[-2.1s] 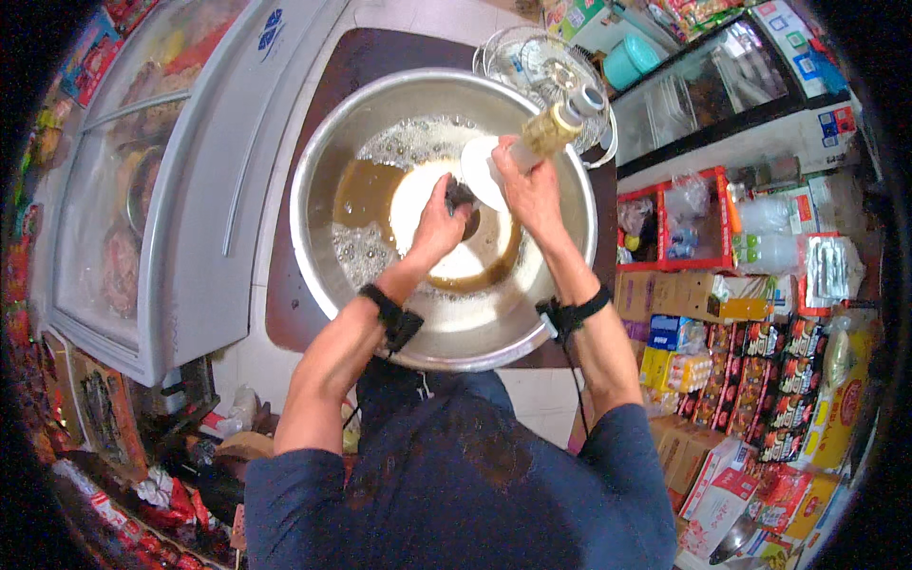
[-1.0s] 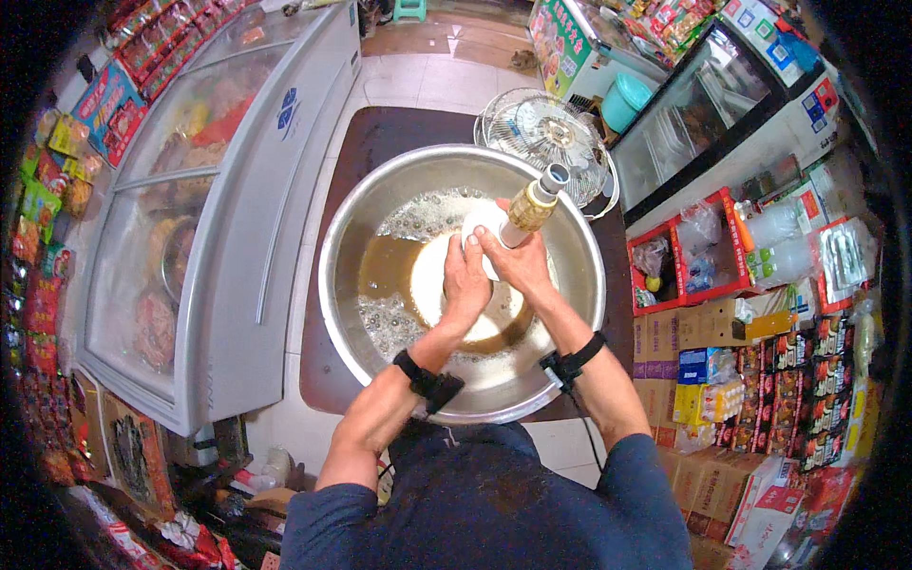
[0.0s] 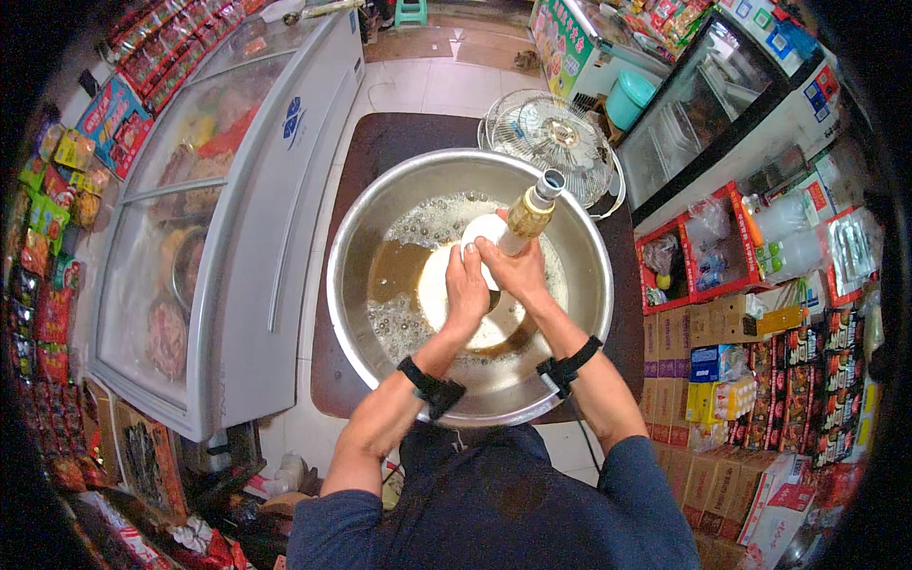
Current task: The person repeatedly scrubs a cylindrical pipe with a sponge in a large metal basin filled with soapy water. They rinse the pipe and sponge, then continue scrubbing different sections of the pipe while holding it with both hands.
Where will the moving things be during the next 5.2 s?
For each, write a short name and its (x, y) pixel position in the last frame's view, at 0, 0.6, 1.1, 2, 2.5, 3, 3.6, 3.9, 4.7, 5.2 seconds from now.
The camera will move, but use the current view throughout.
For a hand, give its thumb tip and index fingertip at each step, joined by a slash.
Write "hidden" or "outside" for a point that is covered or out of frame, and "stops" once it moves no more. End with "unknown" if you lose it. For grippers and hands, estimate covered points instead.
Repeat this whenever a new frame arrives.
white fan stand pipe with round base: (510, 242) (506, 244) (507, 243) (510, 243) (513, 239) (555, 247) (611, 277) (590, 268) (489, 254) (485, 252)
dark steel wool scrubber: hidden hidden hidden hidden (448, 287) (422, 283) (433, 282) (431, 285) hidden hidden
left hand: (470, 243)/(475, 247) (470, 228)/(475, 235) (472, 233)/(477, 240) (475, 241)/(478, 239) (462, 276)/(458, 277) (441, 288)/(431, 280) (441, 292)/(436, 269) (441, 296)/(436, 275) (468, 290)/(474, 274) (465, 297)/(474, 280)
right hand: (481, 243)/(504, 216) (482, 254)/(491, 215) (483, 258)/(490, 219) (476, 252)/(488, 223) (484, 243)/(494, 237) (524, 250)/(538, 242) (584, 273)/(593, 266) (555, 265)/(571, 254) (468, 266)/(470, 242) (466, 261)/(469, 240)

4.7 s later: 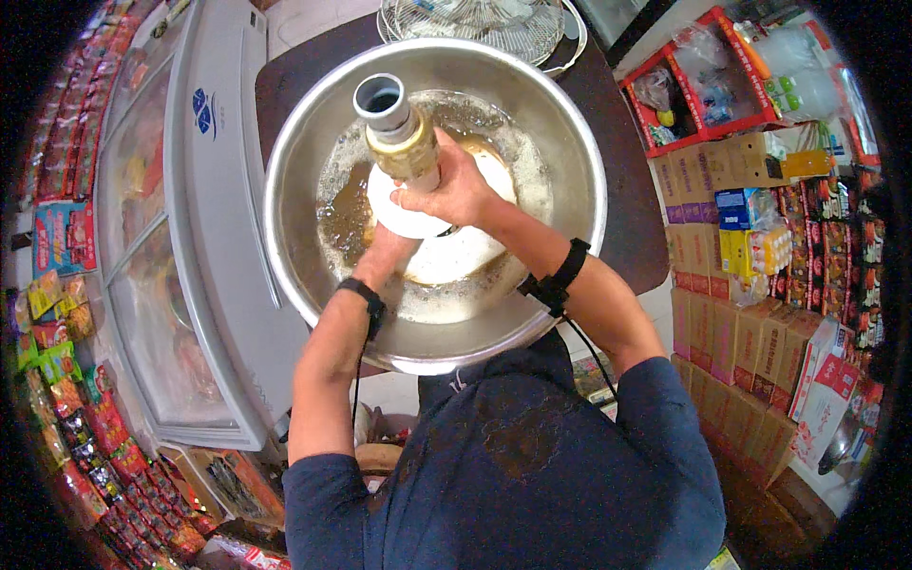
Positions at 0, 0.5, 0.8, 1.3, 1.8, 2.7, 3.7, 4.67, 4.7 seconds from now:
white fan stand pipe with round base: (419, 174) (414, 172) (408, 170) (405, 171) (395, 148) (411, 150) (402, 187) (363, 207) (365, 204)
left hand: (429, 206)/(429, 186) (430, 215)/(433, 192) (448, 234)/(455, 222) (413, 200)/(404, 173) (379, 222)/(360, 203) (419, 208)/(431, 182) (412, 190)/(412, 165) (435, 195)/(455, 176) (437, 193)/(457, 175)
right hand: (396, 200)/(392, 168) (391, 197)/(391, 165) (386, 191)/(389, 161) (385, 189)/(393, 150) (382, 185)/(383, 161) (380, 182)/(391, 161) (398, 203)/(408, 172) (369, 211)/(379, 198) (371, 210)/(382, 197)

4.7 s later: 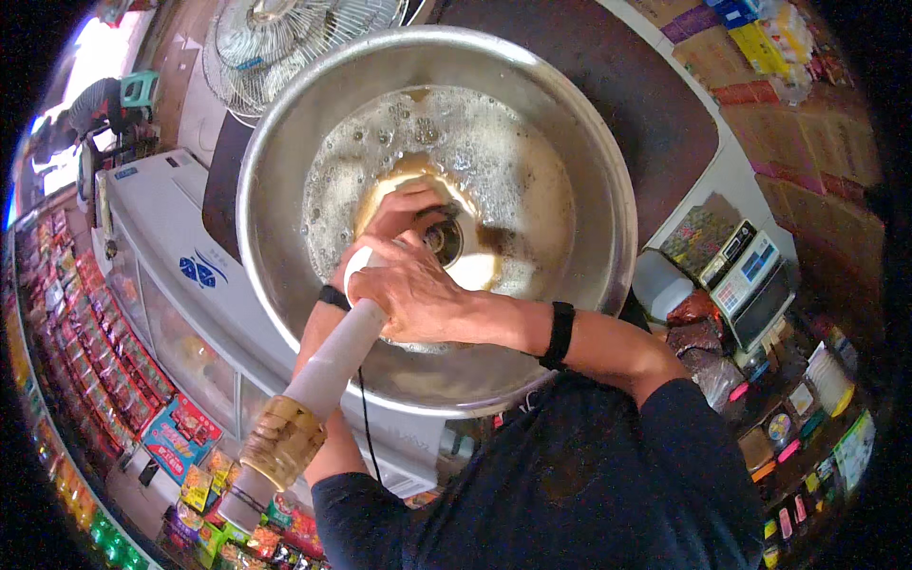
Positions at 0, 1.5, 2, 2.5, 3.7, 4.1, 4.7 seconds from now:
white fan stand pipe with round base: (358, 325) (359, 313) (363, 315) (363, 297) (386, 305) (384, 305) (387, 265)
left hand: (423, 226)/(426, 193) (424, 217)/(417, 197) (422, 263)/(411, 243) (434, 271)/(416, 251) (394, 246)/(401, 224) (411, 267)/(411, 252) (440, 282)/(429, 265)
right hand: (369, 322)/(367, 306) (379, 305)/(367, 284) (382, 305)/(371, 289) (388, 293)/(376, 268) (464, 230)/(441, 210) (460, 224)/(438, 207) (434, 235)/(402, 225)

